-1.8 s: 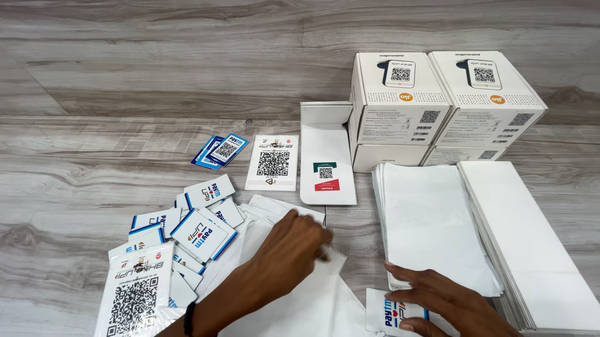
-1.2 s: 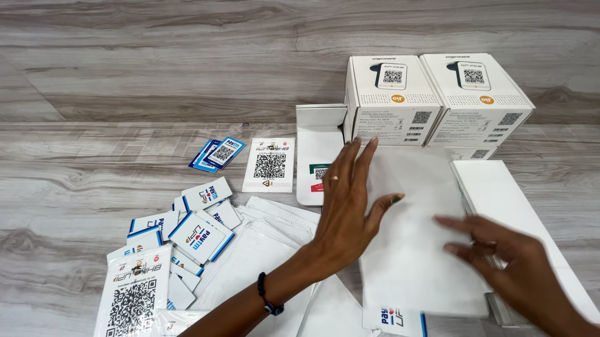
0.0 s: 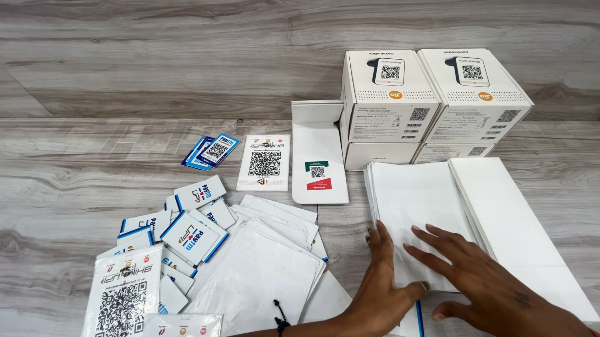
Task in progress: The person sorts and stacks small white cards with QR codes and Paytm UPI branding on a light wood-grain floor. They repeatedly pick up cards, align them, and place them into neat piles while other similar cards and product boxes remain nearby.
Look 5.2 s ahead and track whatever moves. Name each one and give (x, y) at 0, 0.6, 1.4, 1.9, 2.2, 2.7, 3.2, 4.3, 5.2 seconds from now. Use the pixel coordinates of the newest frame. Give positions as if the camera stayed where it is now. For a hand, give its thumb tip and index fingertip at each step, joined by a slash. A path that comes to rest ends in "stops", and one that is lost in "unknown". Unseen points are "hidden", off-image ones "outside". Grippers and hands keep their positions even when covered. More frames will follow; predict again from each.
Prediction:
white paper envelope: (261, 281) (261, 281) (268, 291) (291, 287) (289, 286) (293, 287) (388, 286) (430, 225) (438, 219)
white envelope with faint print: hidden hidden hidden hidden hidden hidden (275, 267) (275, 267) (283, 290)
left hand: (426, 286)/(374, 227) (380, 294)/(386, 242) (319, 256)/(326, 239) (321, 231)/(329, 231) (313, 277)/(332, 236) (327, 237)/(341, 224) (367, 208)/(362, 193) (408, 288)/(380, 226) (299, 235)/(322, 204)
right hand: (447, 321)/(417, 256) (431, 302)/(405, 239) (432, 303)/(407, 242) (430, 302)/(406, 241) (431, 303)/(406, 243) (418, 298)/(398, 246) (417, 296)/(400, 272) (439, 299)/(421, 234) (428, 300)/(413, 237)

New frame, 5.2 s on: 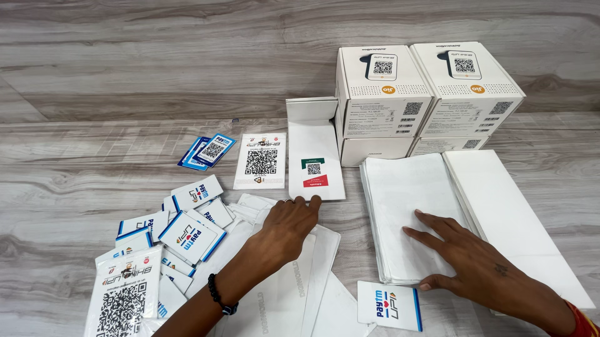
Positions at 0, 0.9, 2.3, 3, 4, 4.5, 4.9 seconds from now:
white envelope with faint print: (277, 286) (398, 243) (422, 213) hidden hidden hidden hidden
white paper envelope: (321, 267) (321, 267) (344, 267) (409, 202) (421, 219) stops
white paper envelope: hidden hidden hidden (268, 257) (282, 281) (282, 280) (327, 275)
left hand: (294, 232)/(316, 201) (346, 213)/(342, 169) (325, 200)/(334, 194) (373, 238)/(361, 179) (303, 260)/(316, 229) (303, 241)/(322, 233) (337, 211)/(346, 203)
right hand: (421, 292)/(406, 231) (418, 267)/(400, 232) (412, 277)/(412, 256) (445, 236)/(443, 210) (452, 250)/(452, 212) (451, 249)/(447, 210) (419, 296)/(409, 284)

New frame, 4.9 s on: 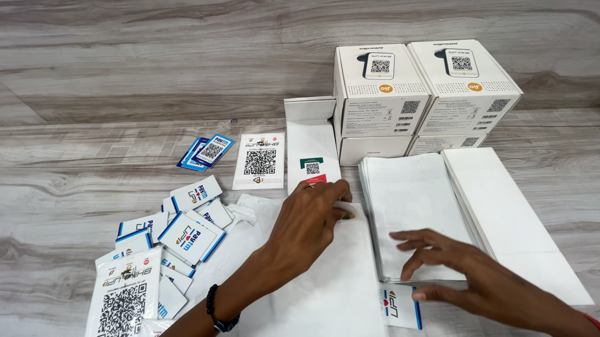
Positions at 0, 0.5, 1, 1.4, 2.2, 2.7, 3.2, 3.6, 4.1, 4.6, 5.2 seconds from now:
white paper envelope: (323, 276) (394, 218) (422, 217) (418, 217) (420, 212) (420, 212) (420, 212) (420, 212) hidden hidden hidden
white paper envelope: hidden (268, 264) (268, 264) (268, 264) (277, 279) (320, 275) (367, 272) (406, 242) (435, 215) (426, 216) (415, 216)
white paper envelope: hidden hidden hidden hidden hidden hidden (249, 266) (249, 266) (249, 266) (249, 266) (264, 275)
left hand: (334, 211)/(343, 203) (359, 202)/(336, 150) (387, 263)/(368, 222) (391, 266)/(369, 222) (310, 258)/(320, 234) (348, 222)/(348, 217) (370, 217)/(365, 212) (368, 215)/(353, 169) (401, 270)/(370, 214) (400, 281)/(370, 229) (287, 257)/(296, 238)
right hand: (418, 296)/(408, 284) (437, 259)/(420, 228) (449, 256)/(448, 214) (455, 296)/(427, 234) (448, 290)/(421, 232) (424, 302)/(401, 280) (422, 298)/(396, 272) (437, 241)/(421, 216) (454, 220)/(454, 181) (449, 232)/(450, 192) (431, 289)/(404, 224)

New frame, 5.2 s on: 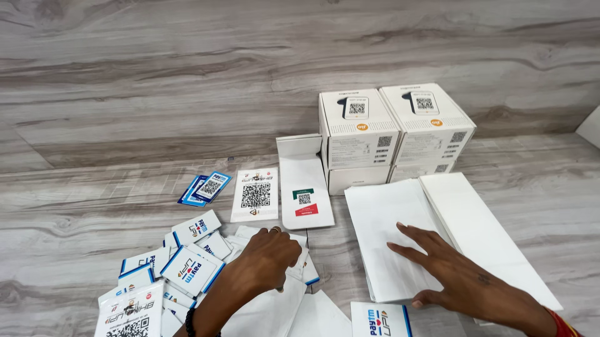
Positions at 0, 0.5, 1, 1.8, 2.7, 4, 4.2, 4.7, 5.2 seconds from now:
white paper envelope: (258, 304) (262, 305) (260, 308) (378, 248) (397, 240) (401, 237) (401, 237) hidden hidden
white paper envelope: hidden hidden hidden (240, 290) (240, 290) (328, 294) (348, 286) (404, 239) (399, 245)
left hand: (281, 286)/(288, 267) (288, 286)/(295, 277) (301, 287)/(299, 275) (347, 226)/(315, 184) (361, 288)/(355, 241) (344, 238)/(338, 237) (346, 231)/(337, 213) (376, 268)/(358, 246) (385, 280)/(350, 253)
right hand: (417, 310)/(390, 248) (414, 312)/(388, 252) (408, 314)/(385, 257) (412, 265)/(402, 244) (419, 303)/(400, 239) (386, 329)/(367, 309) (391, 312)/(370, 283) (428, 252)/(420, 225) (424, 314)/(400, 252)

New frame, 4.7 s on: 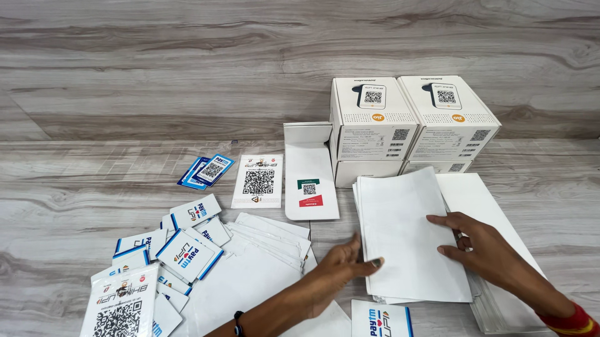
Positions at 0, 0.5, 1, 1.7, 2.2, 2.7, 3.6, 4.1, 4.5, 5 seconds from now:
white paper envelope: (239, 290) (239, 290) (239, 290) (239, 290) (262, 293) (264, 293) (331, 305) (332, 303) (373, 262) (407, 215)
left hand: (382, 265)/(363, 240) (391, 278)/(354, 247) (389, 278)/(358, 243) (385, 275)/(355, 225) (268, 277)/(281, 247) (281, 273)/(288, 251) (355, 255)/(354, 254) (334, 240)/(360, 227) (336, 240)/(356, 234) (366, 239)/(349, 182)
right hand: (434, 249)/(428, 221) (429, 313)/(406, 248) (426, 318)/(402, 256) (416, 319)/(389, 250) (396, 336)/(375, 271) outside/(374, 276) (386, 318)/(372, 286) (381, 323)/(365, 302) (394, 307)/(384, 288) (434, 260)/(439, 221)

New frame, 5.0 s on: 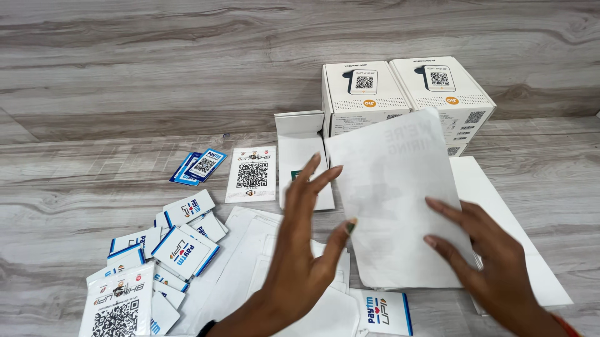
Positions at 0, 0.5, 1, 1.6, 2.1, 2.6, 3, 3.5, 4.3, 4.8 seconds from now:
white paper envelope: (398, 201) (406, 224) (405, 225) (405, 225) (405, 225) (405, 225) hidden hidden hidden hidden
white paper envelope: (328, 316) (328, 316) (304, 317) (305, 317) (308, 292) (346, 278) (400, 215) (408, 227) stops
white paper envelope: hidden (291, 275) (291, 275) (291, 275) (291, 275) (291, 275) (291, 275) (291, 275) (302, 296) (302, 295)
left hand: (356, 228)/(337, 171) (392, 292)/(359, 239) (317, 285)/(319, 259) (320, 286)/(313, 269) (300, 216)/(306, 214) (306, 218)/(313, 209) (360, 277)/(353, 229) (385, 305)/(370, 248) (325, 291)/(344, 239) (320, 294)/(329, 232)
right hand: (428, 246)/(432, 207) (423, 259)/(431, 207) (420, 310)/(392, 244) (414, 302)/(393, 241) (392, 296)/(378, 263) (400, 274)/(387, 228) (429, 230)/(439, 163) (427, 239)/(422, 184) (415, 304)/(393, 242) unknown

